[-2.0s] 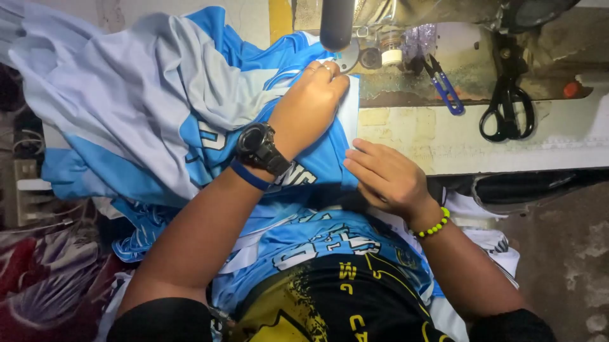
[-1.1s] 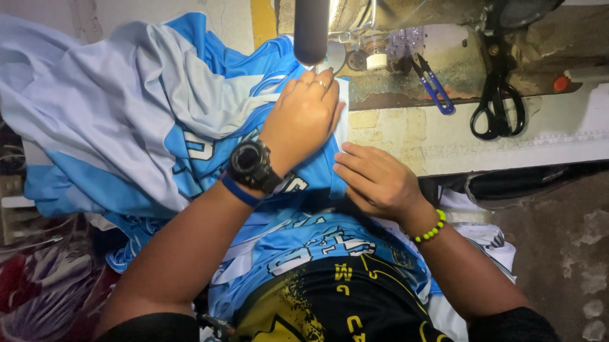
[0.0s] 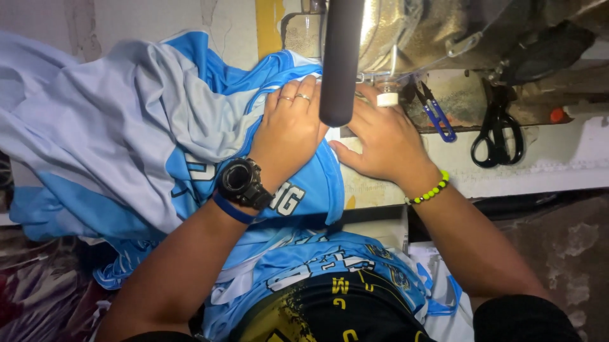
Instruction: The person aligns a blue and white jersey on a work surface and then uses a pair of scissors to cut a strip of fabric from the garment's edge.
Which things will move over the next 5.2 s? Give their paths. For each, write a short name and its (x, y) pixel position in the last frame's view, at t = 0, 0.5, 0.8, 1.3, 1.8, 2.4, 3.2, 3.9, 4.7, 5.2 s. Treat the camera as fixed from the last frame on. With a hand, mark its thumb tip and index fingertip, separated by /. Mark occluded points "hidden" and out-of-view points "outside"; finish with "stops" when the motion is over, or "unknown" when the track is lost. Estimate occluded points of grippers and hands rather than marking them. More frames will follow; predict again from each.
blue and white jersey: (176, 141) (170, 143) (169, 143) (171, 154) (207, 163) (185, 171) stops
left hand: (329, 109)/(320, 86) (333, 113)/(322, 88) (334, 111)/(321, 81) (333, 107)/(317, 87) (307, 145)/(318, 141) stops
right hand: (330, 140)/(329, 110) (534, 126)/(577, 104) (527, 132)/(567, 109) (356, 248)/(349, 233) (337, 241)/(337, 236) (343, 198)/(346, 189) (319, 206)/(323, 189) stops

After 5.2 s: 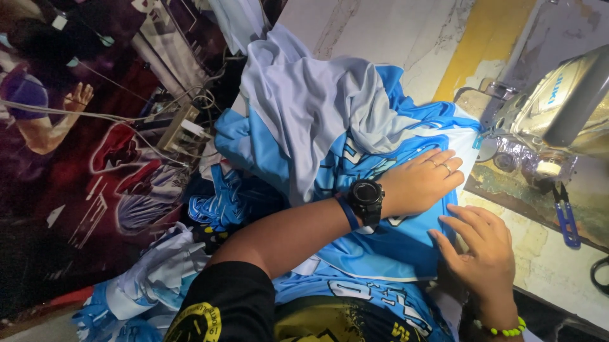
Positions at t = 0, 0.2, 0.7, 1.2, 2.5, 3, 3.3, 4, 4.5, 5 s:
blue and white jersey: (339, 152) (339, 153) (346, 141) (331, 148) (349, 139) (347, 137) (346, 131) (339, 149) (345, 147) (344, 147)
left hand: (446, 181)/(455, 182) (446, 182)/(455, 182) (458, 186)/(461, 175) (446, 183)/(453, 176) (464, 184)/(461, 178) (456, 190)/(461, 182) (457, 188)/(463, 177) (466, 175)/(470, 176) (460, 199)/(467, 170) (460, 203)/(464, 171)
right hand: (433, 231)/(442, 220) (434, 231)/(443, 221) (455, 225)/(464, 223) (459, 237)/(465, 241) (429, 235)/(457, 217) (432, 235)/(459, 210) (432, 230)/(460, 208) (444, 208)/(457, 179) (447, 215)/(465, 189) (448, 214)/(465, 195)

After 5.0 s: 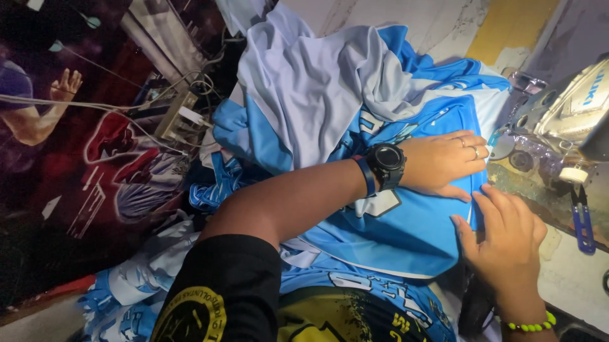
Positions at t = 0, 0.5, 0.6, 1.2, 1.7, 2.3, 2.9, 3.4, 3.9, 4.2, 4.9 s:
blue and white jersey: (350, 141) (347, 140) (348, 140) (358, 125) (359, 126) (356, 127) (349, 138) (345, 133) (358, 123) (364, 116) (372, 113)
left hand: (471, 204)/(478, 170) (469, 206)/(477, 168) (470, 206)/(477, 168) (470, 204)/(486, 160) (470, 203)/(484, 166) (469, 204)/(484, 172) (465, 201)/(474, 176) (459, 207)/(465, 179) (461, 200)/(470, 171) (463, 186)/(477, 156) (474, 152)/(495, 137)
right hand: (458, 215)/(477, 196) (457, 216)/(476, 198) (457, 218)/(476, 199) (460, 214)/(485, 198) (460, 216)/(486, 202) (460, 216)/(489, 203) (455, 213)/(475, 193) (450, 214)/(472, 194) (454, 209)/(480, 186) (461, 195)/(484, 175) (499, 187)/(526, 179)

